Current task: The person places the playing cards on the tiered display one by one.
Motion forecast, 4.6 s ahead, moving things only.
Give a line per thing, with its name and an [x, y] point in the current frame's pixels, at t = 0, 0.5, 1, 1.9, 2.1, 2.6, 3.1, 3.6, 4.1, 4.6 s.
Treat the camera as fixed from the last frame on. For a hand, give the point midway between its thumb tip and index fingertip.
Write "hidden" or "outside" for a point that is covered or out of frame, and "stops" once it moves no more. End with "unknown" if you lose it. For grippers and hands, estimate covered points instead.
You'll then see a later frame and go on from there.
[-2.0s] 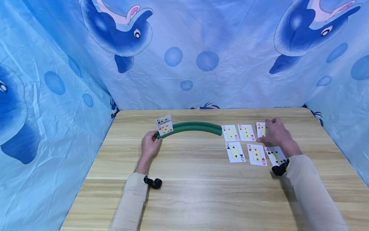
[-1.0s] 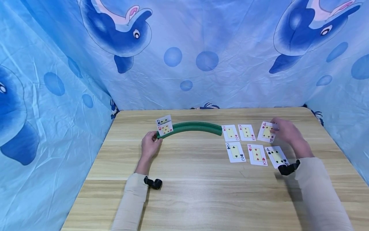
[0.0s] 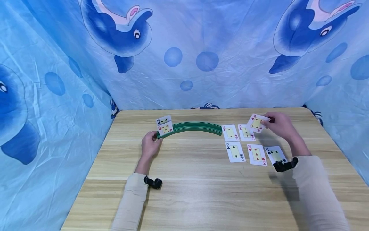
four of diamonds playing card: [257, 123] [243, 121] [231, 120] [212, 120] [207, 119] [196, 117] [188, 116] [183, 118] stops
right hand: [260, 121] [246, 118] [233, 116] [214, 115] [209, 115] [197, 112] [188, 111] [182, 113] stops

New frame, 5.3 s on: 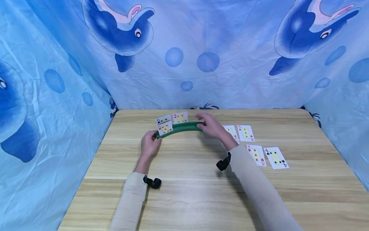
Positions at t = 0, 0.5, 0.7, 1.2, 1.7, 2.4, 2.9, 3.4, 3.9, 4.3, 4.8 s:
right hand: [193, 120] [204, 127] [210, 130] [227, 136] [247, 141] [264, 149] [269, 155] [270, 160] [271, 160] [273, 156] [277, 155]

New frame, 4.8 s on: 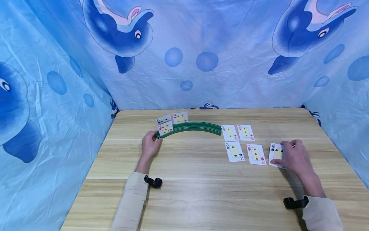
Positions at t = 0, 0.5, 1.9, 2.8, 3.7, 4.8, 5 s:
four of spades playing card: [278, 155] [280, 156] [248, 143] [228, 138] [206, 131] [188, 123] [185, 123]
right hand: [277, 154] [281, 151] [251, 140] [228, 134] [205, 126] [187, 118] [185, 118]

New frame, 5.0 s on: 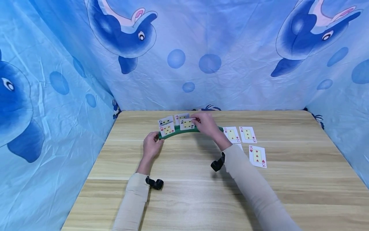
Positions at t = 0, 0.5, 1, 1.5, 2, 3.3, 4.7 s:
right hand: [187, 119] [183, 121] [182, 122] [182, 123] [190, 120] [225, 125] [243, 133]

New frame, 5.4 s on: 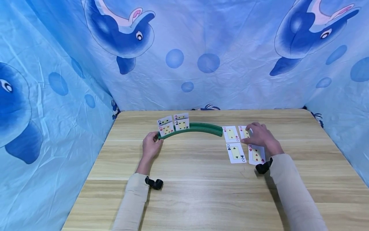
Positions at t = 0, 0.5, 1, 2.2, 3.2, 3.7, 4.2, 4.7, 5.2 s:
three of diamonds playing card: [246, 132] [246, 132] [247, 131] [250, 131] [238, 122] [231, 120] [222, 117] [213, 115] [205, 114]
right hand: [242, 135] [243, 132] [244, 131] [251, 125] [241, 116] [233, 113] [223, 112] [214, 110] [206, 109]

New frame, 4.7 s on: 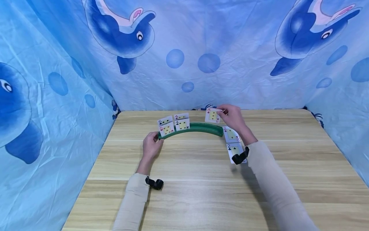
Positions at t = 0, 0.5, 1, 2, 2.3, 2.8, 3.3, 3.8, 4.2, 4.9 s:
three of diamonds playing card: [213, 116] [205, 114] [199, 116] stops
right hand: [214, 110] [206, 109] [199, 111] [198, 110] [197, 112] [198, 113] [214, 117] [231, 128] [239, 136] [252, 146]

